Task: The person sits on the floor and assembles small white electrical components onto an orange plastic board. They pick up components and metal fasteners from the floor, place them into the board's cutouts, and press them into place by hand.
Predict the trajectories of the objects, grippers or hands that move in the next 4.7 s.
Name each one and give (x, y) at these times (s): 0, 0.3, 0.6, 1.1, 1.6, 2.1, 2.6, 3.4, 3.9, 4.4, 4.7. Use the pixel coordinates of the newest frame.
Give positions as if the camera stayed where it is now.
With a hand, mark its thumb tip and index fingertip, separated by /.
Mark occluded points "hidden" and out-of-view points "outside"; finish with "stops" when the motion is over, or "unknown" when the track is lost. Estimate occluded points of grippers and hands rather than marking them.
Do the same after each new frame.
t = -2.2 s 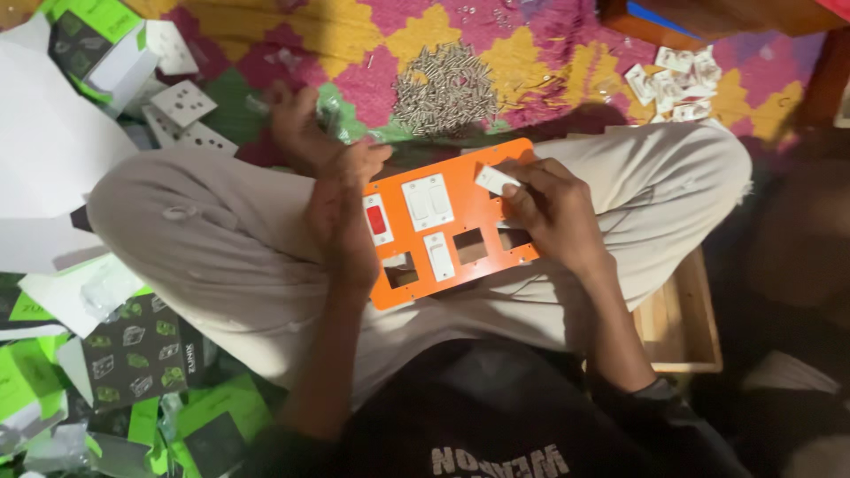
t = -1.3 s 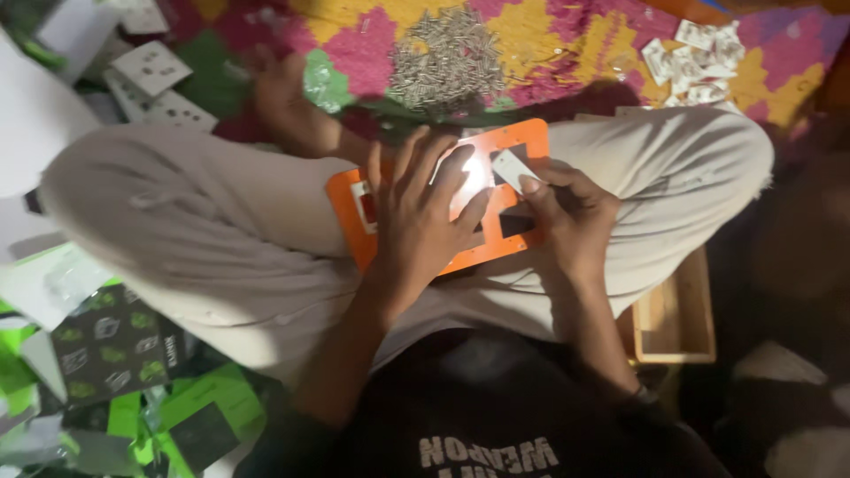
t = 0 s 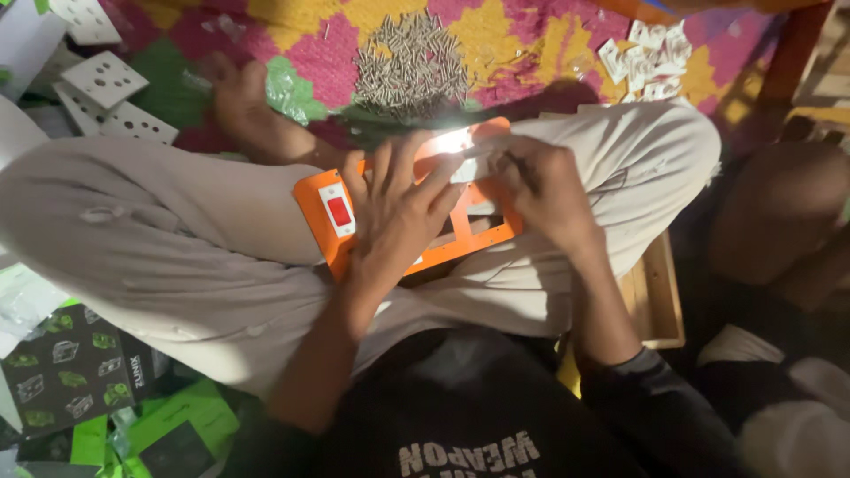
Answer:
orange plastic switchboard panel: (409, 202) (407, 202) (407, 201) (413, 205) (413, 205) (414, 209) (437, 197) (444, 192) (448, 192) (438, 198) (416, 213)
small white switch: (470, 169) (477, 170) (463, 158) (468, 170) (465, 167) (467, 169) (477, 167) (486, 165) (495, 161) (480, 154) (468, 165)
left hand: (460, 183)/(455, 157) (462, 191)/(448, 177) (456, 186)/(440, 165) (467, 193)/(448, 148) (464, 191)/(448, 145) (466, 193)/(451, 149) (480, 186)/(470, 130) (485, 194)/(485, 124) (489, 179)/(491, 115) (470, 197)/(463, 146) (463, 194)/(450, 143)
right hand: (507, 166)/(499, 153) (507, 185)/(510, 167) (472, 192)/(479, 149) (426, 53)/(412, 41) (430, 49)/(422, 38) (483, 157)/(477, 140) (495, 131)/(504, 128) (517, 115)/(518, 109) (487, 144)/(484, 139) (503, 134)/(506, 126) (499, 134)/(496, 136)

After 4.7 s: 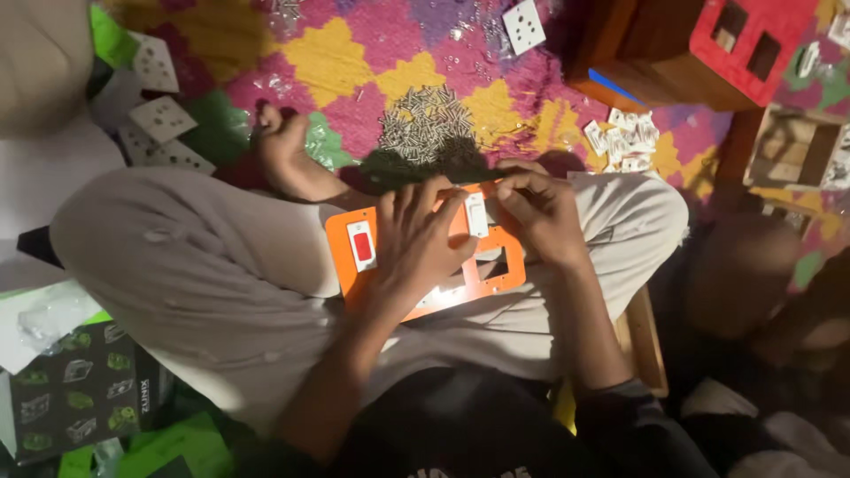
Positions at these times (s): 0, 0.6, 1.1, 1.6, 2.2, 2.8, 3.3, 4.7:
orange plastic switchboard panel: (428, 255) (428, 254) (428, 256) (428, 252) (429, 263) (386, 229) (399, 230) (399, 228)
small white switch: (477, 215) (476, 216) (478, 228) (478, 226) (479, 233) (410, 165) (427, 174) (430, 172)
left hand: (470, 241)/(463, 195) (471, 237)/(462, 193) (474, 248)/(467, 202) (473, 248)/(468, 198) (477, 293)/(473, 208) (401, 292)/(396, 156) (419, 271)/(412, 165) (420, 255)/(416, 158)
right hand: (505, 191)/(501, 192) (478, 198)/(476, 200) (479, 208)/(476, 196) (474, 206)/(464, 199) (464, 67)/(469, 65) (477, 65)/(472, 68) (446, 172)/(431, 170) (443, 180)/(447, 165)

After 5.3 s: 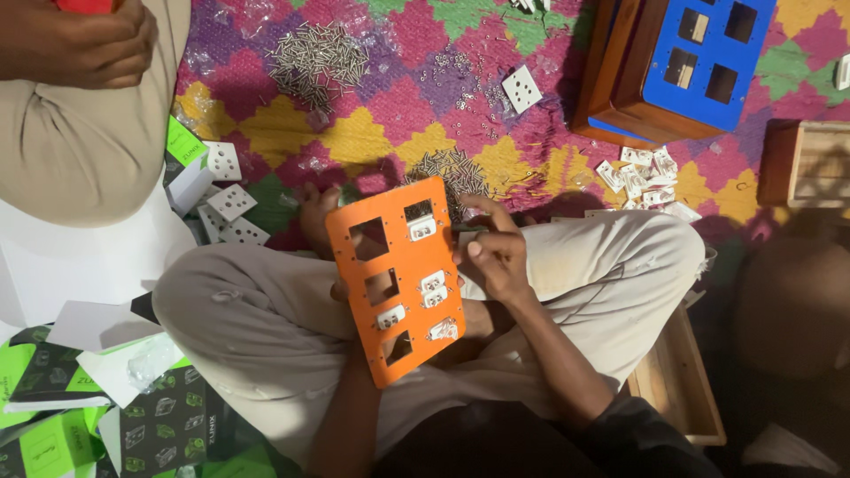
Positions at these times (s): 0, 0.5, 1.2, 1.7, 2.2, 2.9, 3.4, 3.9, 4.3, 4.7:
orange plastic switchboard panel: (397, 279) (396, 281) (399, 282) (397, 278) (412, 265) (397, 273) (393, 272) (405, 269) (455, 296) (444, 308)
small white switch: (422, 228) (423, 230) (425, 234) (409, 224) (419, 222) (434, 225) (433, 227) (434, 227) (458, 250) (470, 266)
left hand: (418, 294)/(423, 211) (417, 292)/(425, 210) (415, 289)/(425, 209) (411, 319)/(407, 203) (480, 309)/(442, 218) (462, 302)/(446, 221) (454, 300)/(442, 237) (461, 304)/(444, 240) (501, 347)/(472, 271) (451, 324)/(448, 273)
right hand: (470, 247)/(452, 238) (487, 243)/(451, 242) (501, 234)/(452, 222) (444, 196)/(447, 168) (445, 187)/(443, 174) (455, 250)/(454, 239) (447, 268)/(449, 253) (487, 202)/(483, 200) (463, 112)/(466, 116) (467, 131)/(472, 124)

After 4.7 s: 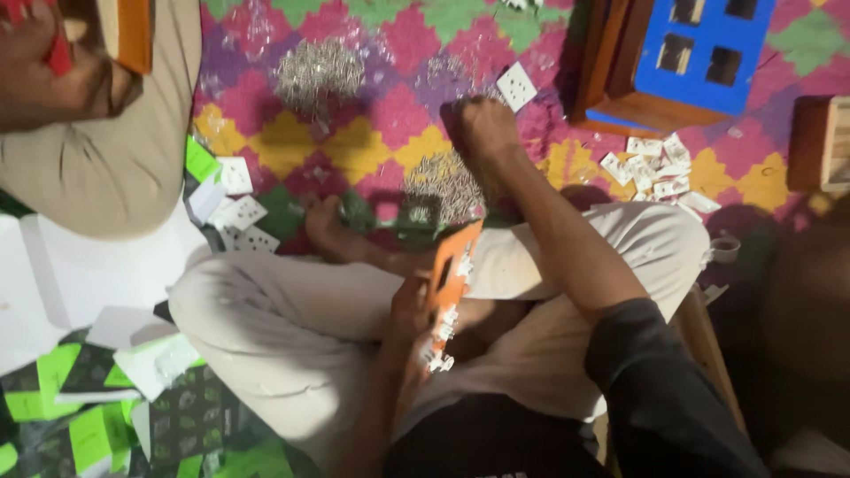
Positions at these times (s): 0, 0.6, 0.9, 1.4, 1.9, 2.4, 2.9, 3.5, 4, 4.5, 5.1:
orange plastic switchboard panel: (441, 308) (442, 316) (443, 319) (440, 325) (440, 323) (440, 323) (436, 329) (437, 326) (440, 326) (436, 328) (433, 326)
small white switch: (466, 266) (470, 270) (473, 274) (472, 281) (473, 282) (472, 281) (472, 288) stops
left hand: (446, 323)/(446, 273) (429, 291)/(434, 273) (431, 297)/(440, 274) (408, 321)/(427, 302) (408, 322)/(430, 305) (404, 321)/(433, 301) (404, 324)/(410, 306) (406, 320)/(417, 297) (409, 321)/(424, 298) (399, 326)/(417, 309) (394, 332)/(415, 317)
right hand: (466, 132)/(471, 124) (482, 208)/(476, 207) (485, 260)/(484, 249) (482, 249)/(482, 247) (485, 247)/(482, 249) (483, 247)/(482, 250) (483, 246)/(483, 254) (485, 246)/(485, 256) (485, 245)/(487, 256) (485, 246)/(487, 257) (486, 243)/(485, 247)

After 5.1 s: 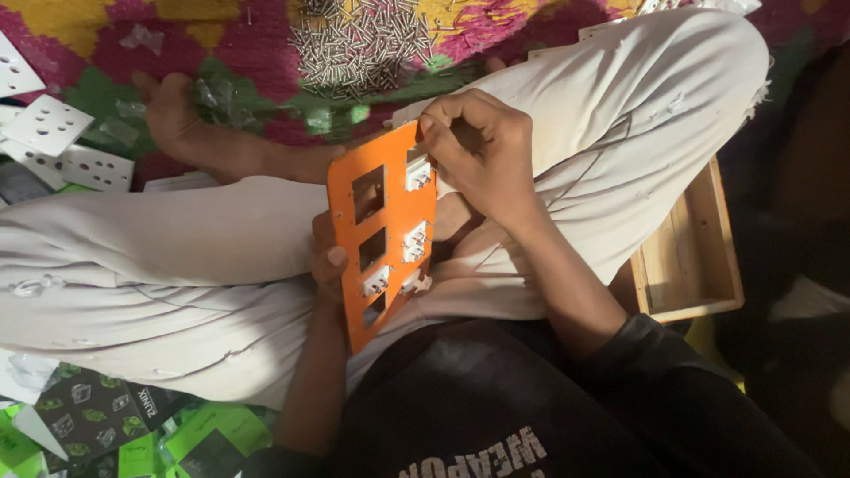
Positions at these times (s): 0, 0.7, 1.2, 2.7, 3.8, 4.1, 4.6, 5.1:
orange plastic switchboard panel: (384, 232) (380, 234) (378, 227) (451, 253) (459, 255) (463, 262) (479, 265) (471, 278)
small white switch: (418, 174) (419, 179) (415, 174) (461, 190) (468, 186) (474, 195) (488, 201) (498, 226)
left hand: (335, 252)/(362, 224) (335, 242)/(345, 222) (335, 227)/(334, 207) (371, 106)/(367, 105) (475, 220)/(446, 161) (490, 241)/(441, 158) (514, 283)/(456, 169) (517, 264)/(448, 178)
right hand: (429, 119)/(429, 124) (430, 113)/(432, 120) (435, 116)/(435, 128) (511, 141)/(510, 147) outside (353, 32)/(349, 24) (362, 55)/(351, 43) (358, 27)/(349, 17)

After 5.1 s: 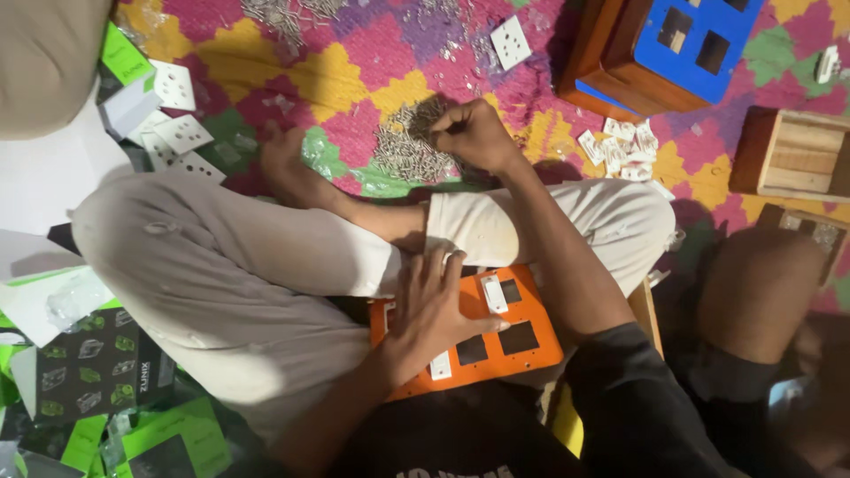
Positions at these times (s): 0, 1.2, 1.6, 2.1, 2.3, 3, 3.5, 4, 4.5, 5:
orange plastic switchboard panel: (465, 332) (387, 254) (385, 256) (386, 257) (385, 258) (389, 263) (388, 264) (388, 263) (386, 256) (416, 261)
small white switch: (494, 293) (441, 226) (439, 225) (441, 225) (440, 223) (441, 226) (441, 226) (440, 222) (438, 214) (449, 215)
small metal screw: (432, 134) (467, 249) (447, 246) (444, 245) (440, 242) hidden hidden hidden hidden hidden
left hand: (505, 325)/(462, 251) (440, 245)/(439, 196) (430, 247)/(435, 196) (429, 249)/(434, 197) (430, 248)/(435, 195) (433, 245)/(437, 199) (433, 243)/(433, 203) (432, 242)/(431, 199) (446, 299)/(445, 213) (440, 321)/(449, 242)
right hand: (427, 137)/(423, 130) (475, 247)/(472, 241) (456, 246)/(450, 246) (448, 242)/(447, 245) (445, 239)/(449, 246) (459, 254)/(447, 234) (447, 255)/(442, 238) (444, 254)/(442, 239) (471, 253)/(462, 235) (567, 218)/(565, 212)

